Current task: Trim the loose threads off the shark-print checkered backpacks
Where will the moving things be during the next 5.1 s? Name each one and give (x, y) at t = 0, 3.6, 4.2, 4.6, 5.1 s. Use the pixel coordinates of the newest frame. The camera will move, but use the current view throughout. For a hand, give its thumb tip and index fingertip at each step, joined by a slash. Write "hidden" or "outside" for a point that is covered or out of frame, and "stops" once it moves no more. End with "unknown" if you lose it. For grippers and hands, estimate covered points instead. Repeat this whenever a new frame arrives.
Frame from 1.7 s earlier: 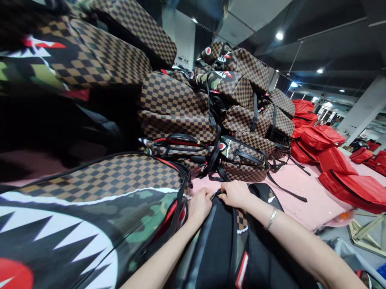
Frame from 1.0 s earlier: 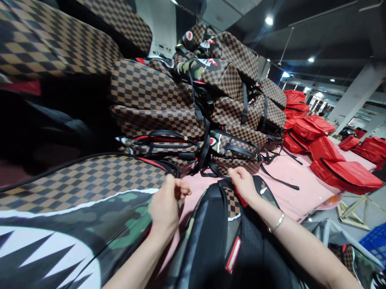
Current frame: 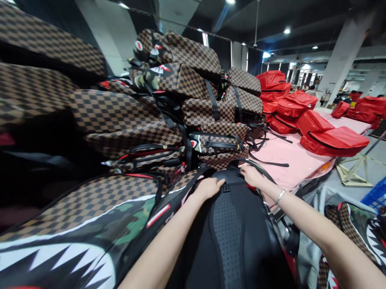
shark-print checkered camo backpack: (220, 233) outside outside outside outside
thread snips with red-wrapped handle: (241, 168) outside outside outside (306, 273)
left hand: (226, 182)/(220, 189) outside outside outside unknown
right hand: (241, 173)/(240, 177) (296, 288)/outside outside outside (311, 269)/(304, 265)

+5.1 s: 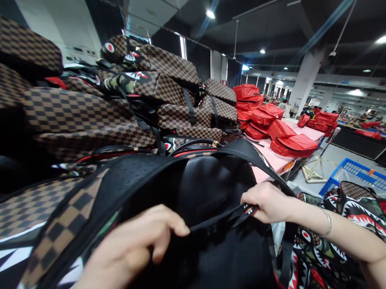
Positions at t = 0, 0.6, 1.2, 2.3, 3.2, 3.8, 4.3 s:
shark-print checkered camo backpack: (172, 217) (181, 222) (181, 222) (181, 223) (177, 223) (228, 173) (201, 182)
thread snips with red-wrapped handle: (244, 214) (235, 227) (233, 228) (217, 202) (218, 195) (277, 226) (218, 220)
left hand: (155, 244)/(160, 259) (217, 197)/(215, 206) (213, 206)/(222, 199) (200, 214)/(199, 223) (184, 241)/(195, 237) (200, 150)/(200, 154) unknown
right hand: (246, 211)/(244, 211) (243, 217)/(241, 215) (241, 216)/(239, 215) (221, 197)/(220, 197) (224, 201)/(224, 198) (276, 205)/(271, 196) (224, 218)/(215, 215)

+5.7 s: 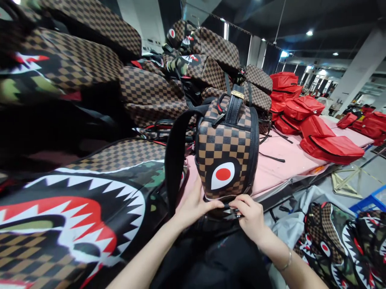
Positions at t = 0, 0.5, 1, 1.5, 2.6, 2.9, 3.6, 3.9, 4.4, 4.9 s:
shark-print checkered camo backpack: (227, 165) (231, 160) (233, 164) (237, 164) (217, 161) (217, 164) (217, 163) (217, 163) (220, 164) (220, 164)
thread snips with red-wrapped handle: (236, 213) (232, 212) (238, 222) (241, 231) (225, 229) (228, 227) (234, 207) (229, 209) (227, 207) (234, 215)
left hand: (225, 203)/(209, 169) (226, 181)/(215, 173) (219, 196)/(203, 180) (214, 216)/(218, 223) (209, 209)/(214, 209) (210, 208)/(215, 208) (209, 208)/(216, 203) (209, 206)/(215, 205) (211, 205)/(214, 204) (198, 218)/(198, 241)
right hand: (239, 206)/(229, 206) (238, 205)/(226, 203) (244, 215)/(232, 211) (237, 219)/(234, 224) (228, 212)/(222, 216) (231, 211)/(224, 212) (236, 215)/(238, 206) (229, 213)/(232, 207) (227, 209)/(228, 209) (238, 210)/(230, 208)

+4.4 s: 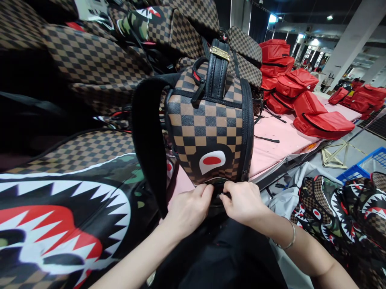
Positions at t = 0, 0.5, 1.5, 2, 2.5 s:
thread snips with red-wrapped handle: (224, 193) (232, 200) (231, 210) (231, 211) (225, 214)
left hand: (205, 194)/(209, 192) (189, 212)/(194, 235) (210, 185)/(210, 190) (172, 226)/(181, 217) (203, 181)/(212, 176)
right hand: (223, 196)/(225, 195) (235, 195)/(227, 194) (234, 197)/(226, 197) (234, 196)/(226, 198) (229, 196)/(223, 202)

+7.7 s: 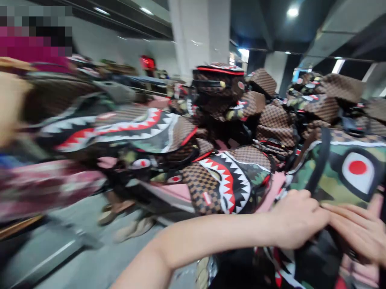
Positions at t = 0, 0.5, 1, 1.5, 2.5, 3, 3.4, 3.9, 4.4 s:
shark-print checkered camo backpack: (335, 201) (330, 204) (328, 217) (316, 206) (334, 213) (339, 214) (333, 211) stops
thread snips with red-wrapped handle: hidden outside outside outside (346, 264) (321, 252) (318, 254) (315, 255) hidden
left hand: (319, 235)/(317, 225) (315, 280)/(316, 283) (298, 255)/(305, 272) (296, 257)/(303, 273) (302, 248)/(308, 264) (298, 248)/(311, 268) (296, 249)/(306, 265) (294, 249)/(303, 264) (291, 250)/(305, 272)
right hand: (341, 234)/(325, 226) (327, 263)/(321, 244) outside/(326, 267) outside/(314, 283) (351, 276)/(355, 266) (334, 256)/(332, 262) (330, 256)/(330, 264) (327, 251)/(328, 263) (331, 254)/(330, 263)

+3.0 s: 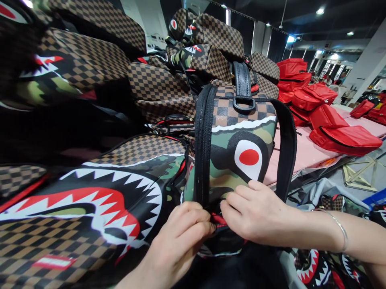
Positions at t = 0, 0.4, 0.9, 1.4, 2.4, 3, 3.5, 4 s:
thread snips with red-wrapped handle: (221, 215) (218, 219) (215, 223) hidden hidden hidden hidden hidden
left hand: (201, 229)/(214, 237) (199, 232)/(211, 237) (197, 233)/(209, 239) (196, 236)/(210, 245) (200, 237)/(211, 244) (202, 236)/(211, 243) (204, 240)/(213, 245) (217, 265)/(221, 276)
right hand: (230, 209)/(232, 213) (227, 213)/(231, 217) (224, 211)/(229, 217) (226, 211)/(230, 216) (226, 217)/(233, 223) (220, 220)/(231, 226) (239, 220)/(236, 210) (249, 236)/(245, 231)

